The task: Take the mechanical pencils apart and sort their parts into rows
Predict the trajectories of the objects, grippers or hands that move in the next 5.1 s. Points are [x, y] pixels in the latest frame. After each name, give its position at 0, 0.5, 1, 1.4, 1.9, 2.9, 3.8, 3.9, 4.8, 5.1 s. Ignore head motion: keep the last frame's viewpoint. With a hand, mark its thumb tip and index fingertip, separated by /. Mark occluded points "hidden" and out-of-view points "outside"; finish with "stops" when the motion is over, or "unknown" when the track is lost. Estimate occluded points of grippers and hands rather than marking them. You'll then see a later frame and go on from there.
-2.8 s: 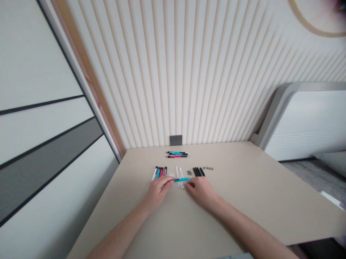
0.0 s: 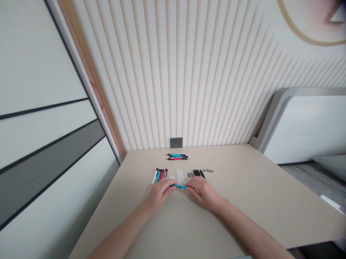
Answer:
teal pencil barrel: [180, 187] [179, 190] [173, 185] [147, 174] hidden hidden [152, 176] stops
left hand: [175, 188]/[178, 186] [176, 188]/[176, 185] [169, 180]/[171, 175] [149, 167]/[148, 161] [155, 169]/[154, 169] [157, 171]/[159, 170] [178, 193]/[179, 191] [178, 193]/[180, 191] [182, 200]/[186, 193] [183, 199]/[187, 191]
right hand: [188, 190]/[184, 190] [184, 197]/[182, 197] [186, 197]/[185, 200] [189, 192]/[187, 193] [188, 185]/[185, 186] [181, 175]/[177, 176] [181, 176]/[181, 179] [182, 177]/[182, 178] [200, 175]/[201, 181] [214, 193]/[211, 191]

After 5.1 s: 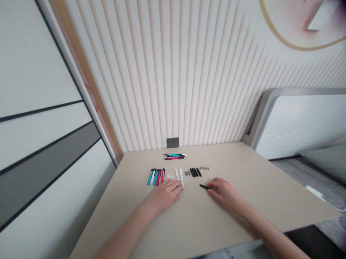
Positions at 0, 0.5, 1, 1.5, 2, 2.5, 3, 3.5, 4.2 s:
black pencil grip: [205, 187] [199, 170] stops
right hand: [210, 189]/[207, 188] [202, 171]/[201, 171] [203, 175]/[199, 175] [203, 176]/[199, 172] [203, 172]/[197, 171] [204, 175]/[199, 174] stops

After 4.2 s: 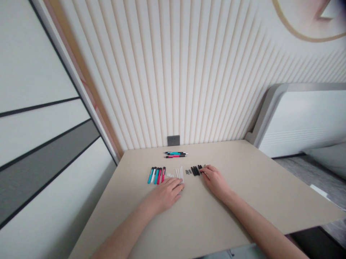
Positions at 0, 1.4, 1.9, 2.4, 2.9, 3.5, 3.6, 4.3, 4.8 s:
red pencil barrel: [172, 156] [172, 156] [172, 157] [173, 158] [177, 179] [178, 177] [178, 177] [176, 175] [172, 178]
black pencil grip: [182, 155] [182, 155] [182, 157] [182, 156] [189, 177] [188, 175] [189, 176] [187, 175] [183, 180]
left hand: [181, 196]/[185, 188] [183, 192]/[184, 188] [183, 192]/[184, 189] [180, 186]/[185, 179] [171, 182]/[172, 177] [170, 181]/[172, 179] [170, 181]/[172, 179] [170, 179]/[172, 174] [176, 181]/[166, 182]
right hand: [204, 174]/[199, 172] [184, 169]/[177, 170] [186, 156]/[183, 156] [186, 156]/[185, 157] [193, 176]/[191, 179] [195, 175]/[191, 173] [195, 174]/[192, 179] [192, 175]/[190, 176] [188, 181]/[187, 181]

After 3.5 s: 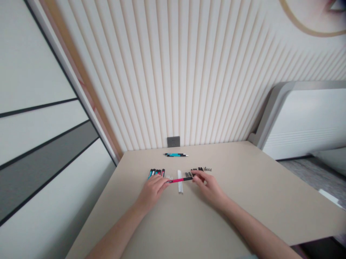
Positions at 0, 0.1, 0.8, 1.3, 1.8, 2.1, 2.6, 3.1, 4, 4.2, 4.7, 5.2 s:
red pencil barrel: [176, 181] [176, 181] [174, 178] [170, 182] [172, 181] [173, 181] [176, 180] [176, 182] [171, 180] [164, 173] [180, 193] [177, 190]
black pencil grip: [188, 178] [188, 179] [186, 178] [182, 183] [184, 181] [185, 180] [188, 177] [189, 181] [200, 186] [202, 190] hidden hidden
left hand: [169, 184]/[171, 182] [169, 184]/[171, 182] [169, 182]/[171, 177] [175, 184]/[164, 185] [173, 182]/[168, 180] [173, 182]/[172, 179] [171, 183]/[172, 180] [172, 185]/[173, 182] [167, 182]/[169, 179] [161, 177]/[162, 174] [176, 194]/[175, 193] [172, 190]/[173, 188]
right hand: [195, 178]/[191, 176] [195, 177]/[192, 182] [192, 178]/[189, 179] [187, 185]/[186, 184] [189, 180]/[189, 186] [190, 178]/[190, 185] [194, 175]/[192, 178] [191, 181]/[188, 180] [196, 185]/[194, 188] [199, 188]/[198, 192] [185, 199]/[183, 197] [186, 194]/[185, 198]

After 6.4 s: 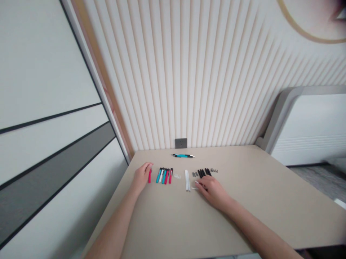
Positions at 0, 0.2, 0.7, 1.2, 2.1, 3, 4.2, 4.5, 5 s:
red pencil barrel: [150, 175] [152, 177] [154, 177] [155, 177] [154, 174] [155, 171] stops
thin white inner tube: [195, 189] [195, 189] [195, 189] [195, 189] [195, 189] [195, 189] [186, 181] [185, 178] [187, 178]
left hand: [151, 165]/[153, 167] [154, 166]/[155, 166] [155, 167]/[157, 170] [156, 168]/[158, 170] [157, 174]/[156, 173] [157, 171]/[156, 170] [176, 180]/[178, 182] [174, 177]/[176, 179] [173, 177]/[175, 175]
right hand: [197, 184]/[199, 190] [192, 180]/[195, 185] [182, 176]/[185, 178] [182, 177]/[186, 179] [186, 176]/[187, 179] [193, 180]/[194, 184] [198, 183]/[194, 185] [199, 182]/[194, 184] [199, 181]/[198, 186]

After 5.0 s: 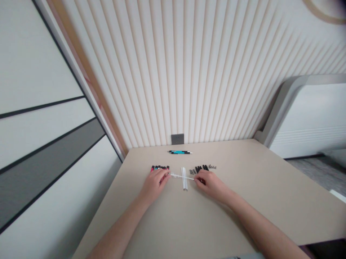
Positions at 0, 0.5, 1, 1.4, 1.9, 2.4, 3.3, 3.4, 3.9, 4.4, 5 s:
black pencil grip: [202, 181] [204, 181] [204, 182] [200, 187] [193, 185] [186, 183] [182, 181] [182, 181] [181, 181] [182, 185] [183, 184]
thin white inner tube: [183, 177] [192, 174] [192, 173] [189, 176] stops
left hand: [169, 176]/[171, 174] [169, 178]/[171, 180] [170, 178]/[172, 180] [170, 179]/[172, 181] [171, 180]/[173, 181] [183, 187]/[182, 186] [182, 187]/[180, 189] [182, 187]/[180, 190] [182, 186]/[180, 189] [182, 189]/[183, 188] [179, 186]/[179, 189]
right hand: [197, 180]/[195, 185] [203, 180]/[203, 186] [203, 180]/[203, 186] [197, 186]/[200, 194] [191, 181]/[189, 182] [187, 176]/[186, 178] [192, 167]/[193, 168] [194, 166]/[194, 168] [197, 171]/[194, 173] [185, 184]/[183, 184] [189, 184]/[184, 183]

